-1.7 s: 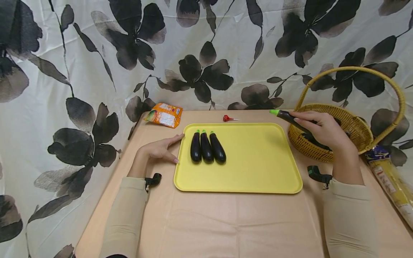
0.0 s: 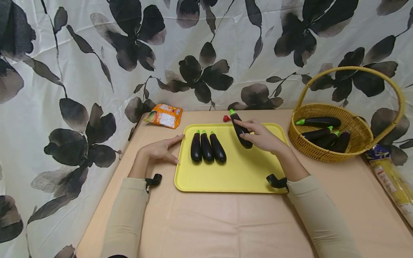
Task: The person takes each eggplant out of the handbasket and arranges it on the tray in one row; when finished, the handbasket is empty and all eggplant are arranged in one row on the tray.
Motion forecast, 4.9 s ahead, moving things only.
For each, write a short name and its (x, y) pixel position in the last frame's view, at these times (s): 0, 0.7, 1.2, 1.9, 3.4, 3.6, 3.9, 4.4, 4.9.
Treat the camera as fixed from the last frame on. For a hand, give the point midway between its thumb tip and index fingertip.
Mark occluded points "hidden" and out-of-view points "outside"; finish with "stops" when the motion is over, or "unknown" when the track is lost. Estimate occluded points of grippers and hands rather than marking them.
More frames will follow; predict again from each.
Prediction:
dark purple eggplant with green stem: (241, 130) (232, 144) (230, 147) stops
right hand: (237, 127) (226, 142) (225, 145) (224, 146) (291, 113) (300, 115) (311, 118) (313, 127) (310, 131)

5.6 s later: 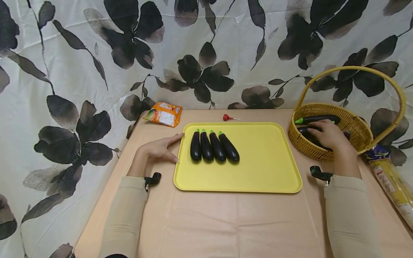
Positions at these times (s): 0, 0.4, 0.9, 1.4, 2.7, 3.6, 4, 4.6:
dark purple eggplant with green stem: (314, 130) (314, 124) (316, 120) (315, 114) (276, 121) (256, 130) (250, 136) (245, 144)
right hand: (310, 126) (312, 120) (314, 117) (312, 111) (274, 120) (254, 128) (247, 135) (242, 143)

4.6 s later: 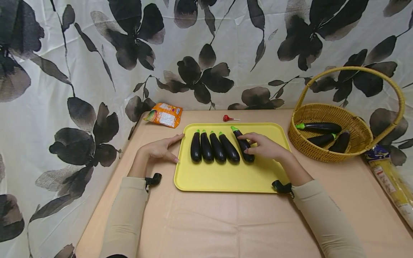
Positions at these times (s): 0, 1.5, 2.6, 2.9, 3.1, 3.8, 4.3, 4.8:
right hand: (241, 145) (237, 148) (271, 119) (290, 118) (300, 118) (312, 128) (318, 129) (316, 127)

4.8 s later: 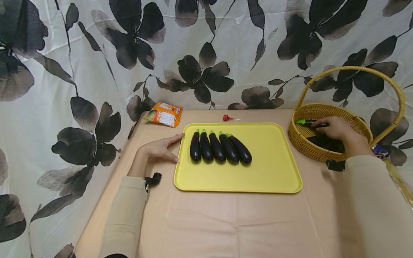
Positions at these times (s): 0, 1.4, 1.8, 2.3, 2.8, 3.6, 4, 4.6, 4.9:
dark purple eggplant with green stem: (319, 124) (327, 119) (327, 114) (325, 109) (316, 114) (291, 116) (278, 118) (268, 126) (263, 130)
right hand: (317, 127) (324, 118) (321, 110) (321, 103) (313, 107) (288, 111) (275, 114) (265, 122) (259, 127)

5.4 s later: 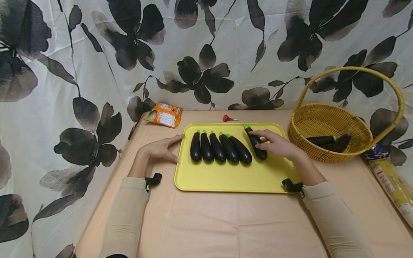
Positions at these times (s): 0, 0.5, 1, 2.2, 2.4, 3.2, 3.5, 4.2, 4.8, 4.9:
dark purple eggplant with green stem: (256, 143) (256, 147) (251, 148) stops
right hand: (252, 139) (252, 143) (249, 144) (248, 145) (253, 139) (298, 118) (310, 122) (319, 130) (315, 134) (315, 134)

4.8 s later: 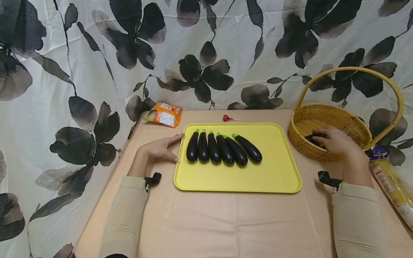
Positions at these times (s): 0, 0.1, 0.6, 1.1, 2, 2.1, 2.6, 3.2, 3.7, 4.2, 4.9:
dark purple eggplant with green stem: (318, 139) (318, 139) (317, 135) (315, 134) (312, 133) (312, 133) (312, 130) (317, 118) (303, 119) (282, 126) (270, 134)
right hand: (315, 134) (315, 134) (311, 131) (310, 130) (309, 130) (309, 130) (312, 125) (317, 114) (305, 119) (282, 125) (269, 132)

